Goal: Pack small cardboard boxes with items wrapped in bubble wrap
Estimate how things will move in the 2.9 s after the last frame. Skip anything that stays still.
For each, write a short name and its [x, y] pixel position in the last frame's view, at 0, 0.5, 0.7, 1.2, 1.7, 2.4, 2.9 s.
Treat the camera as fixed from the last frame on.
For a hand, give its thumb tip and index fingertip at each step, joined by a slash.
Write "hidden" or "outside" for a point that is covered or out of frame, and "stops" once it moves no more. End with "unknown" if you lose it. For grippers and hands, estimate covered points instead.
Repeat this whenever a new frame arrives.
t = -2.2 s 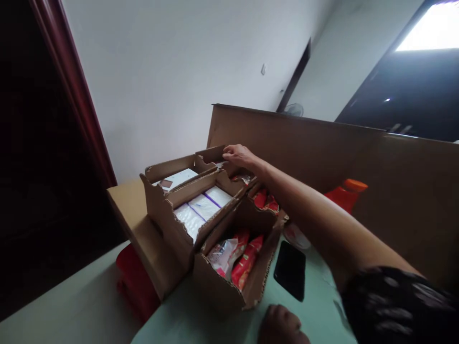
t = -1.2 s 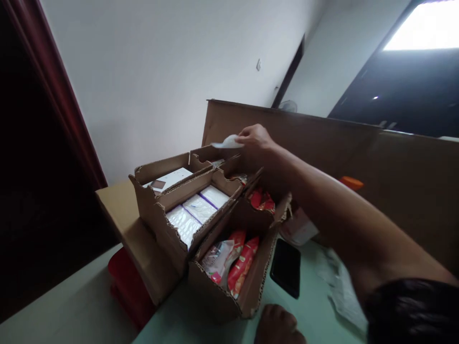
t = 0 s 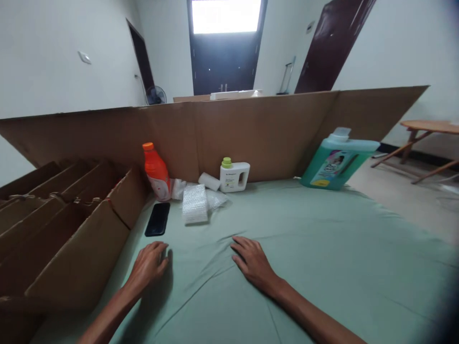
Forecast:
long bubble wrap strip: [194, 204] [194, 197] [197, 195] [197, 200] stops
cardboard box with red and clear snack packets: [68, 258] [68, 258] [68, 258] [68, 258] [68, 258] [92, 304] [161, 269]
left hand: [163, 259]/[169, 248] [202, 216]/[203, 206] [204, 218]/[204, 206] [214, 325]/[213, 293] [52, 322]/[22, 307] outside unknown
right hand: [235, 257]/[230, 247] [233, 264]/[231, 253] [234, 263]/[231, 251] [234, 257]/[228, 246] [201, 301]/[194, 293] [166, 303]/[158, 268] [205, 282]/[197, 254]

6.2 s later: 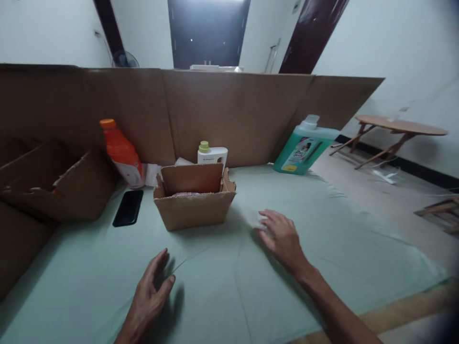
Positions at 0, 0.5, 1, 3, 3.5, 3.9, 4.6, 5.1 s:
long bubble wrap strip: [257, 220] [234, 268] [234, 268] [213, 342] [200, 297] [198, 295] [195, 271] [193, 265]
cardboard box with red and clear snack packets: [194, 199] [197, 199] [198, 188] stops
left hand: [171, 272]/[165, 252] [176, 221]/[167, 205] [177, 212]/[168, 197] outside [181, 338]/[173, 290] [181, 343]/[175, 300] outside/[172, 289] [178, 305]/[174, 273]
right hand: [256, 232]/[253, 228] [221, 215]/[220, 201] [220, 206]/[220, 194] [255, 335]/[245, 326] [198, 252]/[195, 242] [200, 252]/[197, 239] [210, 296]/[207, 305] [213, 322]/[200, 312]

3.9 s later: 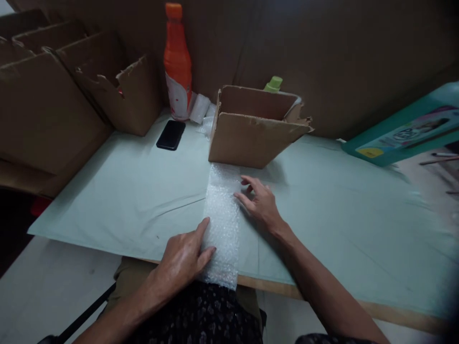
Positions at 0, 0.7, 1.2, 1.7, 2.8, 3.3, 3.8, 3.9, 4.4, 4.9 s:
long bubble wrap strip: [222, 226] [226, 207] [224, 203] [224, 218] [219, 227] [258, 216] [291, 124] [275, 128] [265, 141] [265, 141]
cardboard box with red and clear snack packets: [255, 129] [255, 129] [255, 129] [255, 129] [255, 129] [255, 129] [265, 128] [266, 125] [263, 114] [265, 137]
left hand: [206, 246]/[205, 219] [208, 244]/[210, 209] [208, 223]/[209, 201] [211, 235]/[217, 220] [220, 233]/[209, 206] [239, 190]/[233, 152] [243, 143]/[249, 144] [244, 141]/[250, 143] [230, 136]/[236, 110] [240, 158]/[228, 134]
right hand: [237, 194]/[237, 183] [241, 228]/[235, 233] [239, 245]/[230, 234] [240, 241]/[233, 231] [236, 235]/[231, 223] [285, 219]/[273, 222] [319, 111]/[315, 106] [293, 118]/[293, 117] [297, 113]/[288, 112] [277, 164]/[277, 159]

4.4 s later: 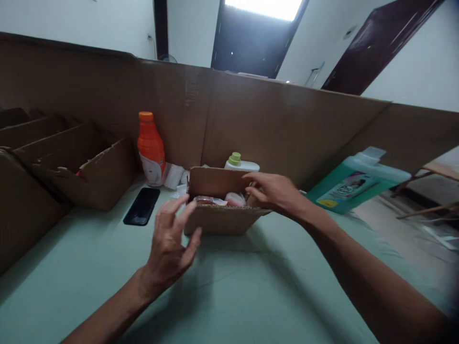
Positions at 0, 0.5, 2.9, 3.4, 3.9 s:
cardboard box with red and clear snack packets: [222, 204] [230, 213] hidden [403, 237] [403, 237]
left hand: [194, 224]/[195, 203] [210, 238]/[196, 208] [260, 333]/[272, 311] outside/[276, 318] outside/[209, 334]
right hand: [253, 191]/[246, 187] [249, 237]/[248, 228] unknown

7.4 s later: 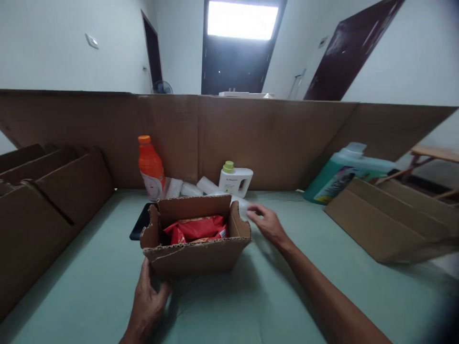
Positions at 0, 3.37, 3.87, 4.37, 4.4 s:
cardboard box with red snack packets: [195, 238] [205, 236] [202, 246] [221, 227] [221, 227]
bubble wrap sheet: [242, 206] [275, 256] stops
left hand: [169, 271]/[158, 255] [172, 279]/[168, 256] [177, 286]/[172, 281] [192, 271]/[181, 242] [190, 274]/[179, 244]

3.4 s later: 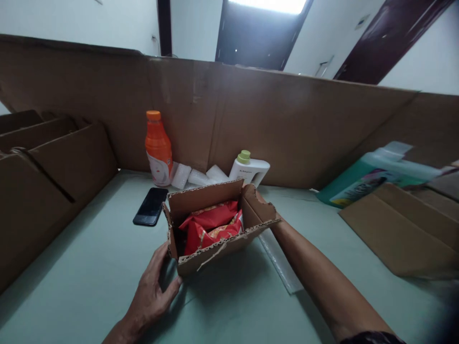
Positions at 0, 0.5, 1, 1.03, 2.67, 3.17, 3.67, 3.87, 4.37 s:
cardboard box with red snack packets: [214, 230] [211, 241] [233, 223] [233, 223] [239, 224] [231, 213] stops
bubble wrap sheet: [281, 263] [281, 263] [295, 265] [293, 262] outside [228, 336] outside outside outside
left hand: [178, 272]/[174, 247] [183, 280]/[178, 274] [199, 267]/[189, 234] [197, 269]/[186, 236] [206, 243]/[200, 219] outside/[216, 324] outside/[210, 337] outside/[204, 333] outside/[201, 328]

